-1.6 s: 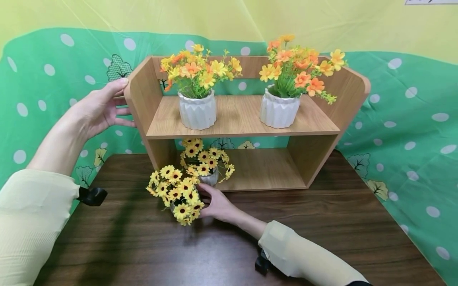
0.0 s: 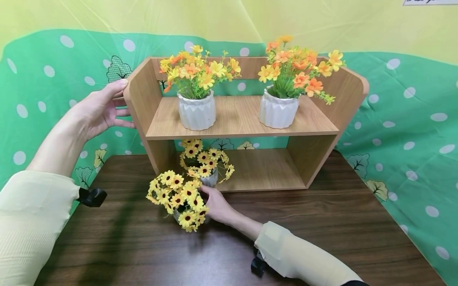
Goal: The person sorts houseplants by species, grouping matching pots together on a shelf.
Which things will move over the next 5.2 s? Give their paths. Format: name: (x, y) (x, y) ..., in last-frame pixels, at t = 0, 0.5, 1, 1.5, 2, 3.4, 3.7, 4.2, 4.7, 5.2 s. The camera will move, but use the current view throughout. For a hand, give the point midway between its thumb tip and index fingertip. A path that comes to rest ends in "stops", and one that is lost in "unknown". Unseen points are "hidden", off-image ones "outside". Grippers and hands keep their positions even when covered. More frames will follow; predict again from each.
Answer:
white pot of small sunflowers: (181, 202) (191, 206) (211, 201) (242, 191) (259, 183) (267, 166) stops
right hand: (199, 199) (206, 199) (227, 197) (255, 197) (270, 190) (284, 166) stops

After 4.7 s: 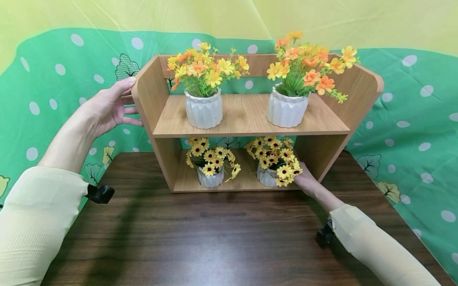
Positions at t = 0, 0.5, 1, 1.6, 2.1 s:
left hand: (147, 80) (147, 80) (146, 80) (145, 89) (151, 117)
right hand: (289, 168) (288, 167) (292, 170) (303, 167) (306, 168)

